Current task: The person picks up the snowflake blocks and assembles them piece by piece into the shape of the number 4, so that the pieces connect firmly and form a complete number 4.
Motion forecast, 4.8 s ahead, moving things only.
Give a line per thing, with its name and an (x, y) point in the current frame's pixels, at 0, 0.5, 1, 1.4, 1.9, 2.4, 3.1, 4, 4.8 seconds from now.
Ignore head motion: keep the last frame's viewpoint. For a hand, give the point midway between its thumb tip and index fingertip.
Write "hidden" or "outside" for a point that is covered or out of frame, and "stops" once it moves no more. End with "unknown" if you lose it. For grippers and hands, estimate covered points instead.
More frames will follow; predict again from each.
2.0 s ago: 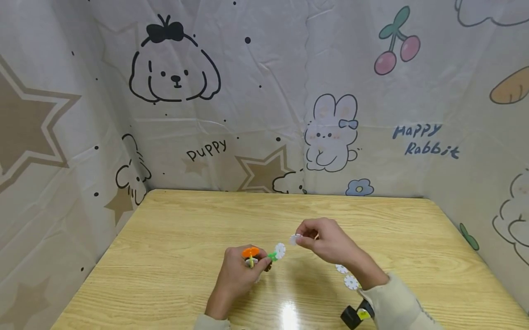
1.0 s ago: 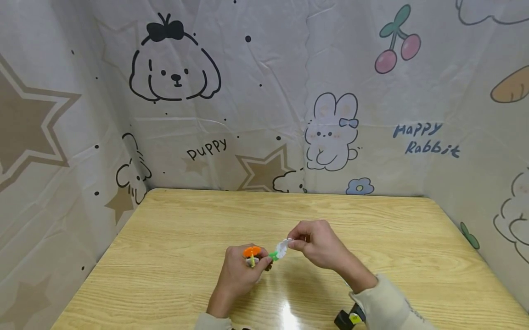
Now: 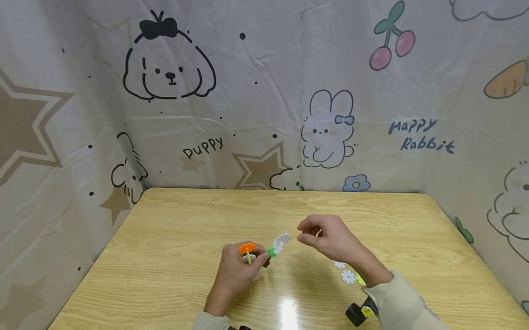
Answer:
blue snowflake block: hidden hidden hidden (339, 250) (337, 247) (338, 246) (339, 246) (332, 248) (308, 247)
right hand: (297, 233) (311, 234) (319, 235) (327, 238) (335, 242) (336, 245) (338, 244) (333, 248) (310, 247)

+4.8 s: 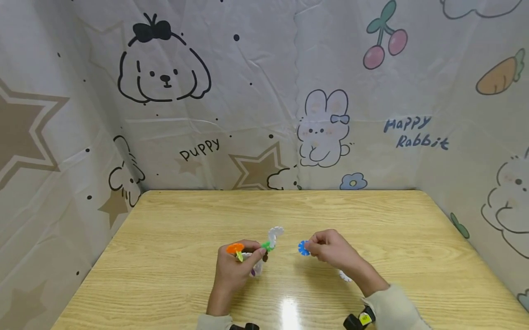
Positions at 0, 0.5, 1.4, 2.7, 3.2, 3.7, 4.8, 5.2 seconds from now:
pale gray snowflake block: (276, 231) (280, 233) (282, 235) (283, 238) (284, 238) (284, 239) (276, 231) (276, 233)
blue snowflake block: (304, 247) (291, 250) (285, 252) (285, 251) (285, 251) (285, 252) (279, 247) (280, 247)
right hand: (306, 247) (293, 249) (287, 249) (286, 248) (285, 248) (284, 249) (292, 248) (298, 247)

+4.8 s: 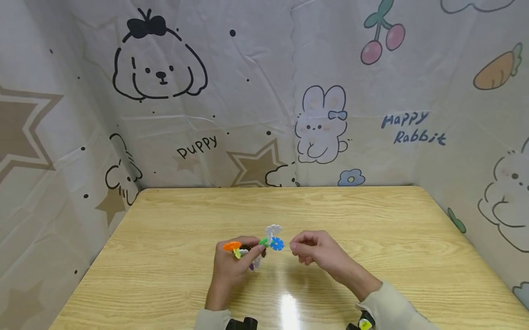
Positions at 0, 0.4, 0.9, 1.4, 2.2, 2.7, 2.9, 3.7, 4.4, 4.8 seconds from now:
white snowflake block: (335, 257) (335, 257) (335, 257) (335, 257) (335, 257) (335, 256) (335, 256) (334, 257) (319, 253) (311, 252)
right hand: (290, 245) (297, 243) (307, 243) (315, 244) (329, 249) (332, 255) (333, 255) (332, 256) (318, 252) (310, 251)

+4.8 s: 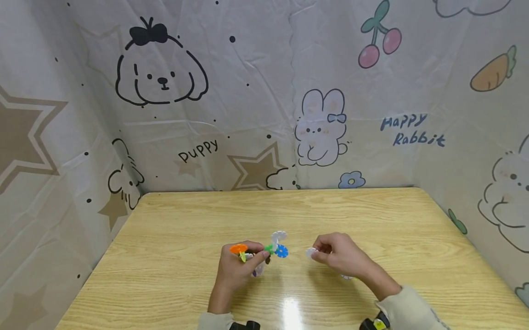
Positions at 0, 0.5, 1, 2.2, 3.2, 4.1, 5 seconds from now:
multicolored snowflake block assembly: (255, 256) (259, 257) (259, 257) (259, 259) (264, 258) (277, 258) (276, 252)
pale gray snowflake block: (279, 235) (284, 237) (285, 238) (282, 238) (291, 245) (303, 254) (309, 249)
blue snowflake block: (282, 251) (285, 254) (286, 254) (284, 257) (286, 262) hidden (293, 267)
white snowflake block: (312, 253) (302, 254) (298, 256) (293, 259) (294, 265) (296, 275) (297, 272)
left hand: (268, 250) (272, 251) (272, 251) (270, 253) (274, 256) (279, 262) (276, 246)
right hand: (310, 253) (301, 255) (297, 257) (291, 259) (293, 255) (286, 261) (289, 253)

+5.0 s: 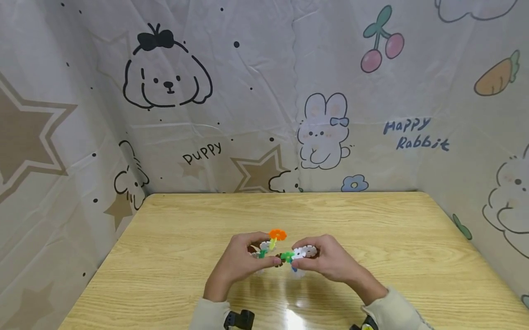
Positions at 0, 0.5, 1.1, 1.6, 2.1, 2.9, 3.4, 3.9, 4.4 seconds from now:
multicolored snowflake block assembly: (278, 254) (276, 249) (277, 244) (276, 242) (274, 243) (271, 245) (267, 245) stops
pale gray snowflake block: (310, 251) (315, 246) (317, 242) (315, 242) (312, 244) (306, 248) (301, 247) stops
blue snowflake block: (294, 269) (296, 261) (296, 257) (293, 256) (288, 258) (284, 261) (279, 260) (277, 260) (275, 261)
white snowflake block: (298, 274) (299, 267) (297, 262) (294, 262) (289, 264) (284, 266) (279, 265) (277, 265) (275, 265)
right hand: (291, 255) (295, 249) (295, 244) (294, 244) (291, 246) (287, 248) (295, 249) (310, 251) (323, 257)

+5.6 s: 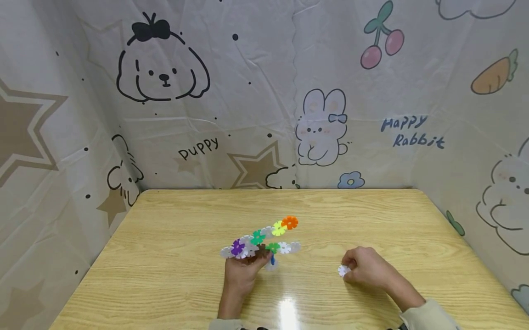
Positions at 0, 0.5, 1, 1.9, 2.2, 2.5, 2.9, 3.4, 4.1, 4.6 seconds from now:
multicolored snowflake block assembly: (261, 244) (261, 245) (261, 244) (265, 245) (267, 245) (267, 245) (269, 245) (270, 243) (274, 243) (276, 243)
blue snowflake block: (272, 259) (272, 260) (272, 260) (275, 261) (277, 262) (278, 261) (279, 261) (279, 260) (283, 259) (285, 259)
white snowflake block: (344, 270) (344, 269) (344, 268) (340, 256) (332, 249) (328, 244) (323, 241) (310, 238) (298, 239) (297, 240)
left hand: (268, 248) (267, 248) (267, 248) (270, 249) (272, 249) (272, 249) (274, 249) (275, 249) (279, 247) (281, 246)
right hand: (340, 270) (341, 269) (342, 267) (335, 256) (333, 249) (328, 245) (322, 241) (309, 237) (298, 236) (295, 234)

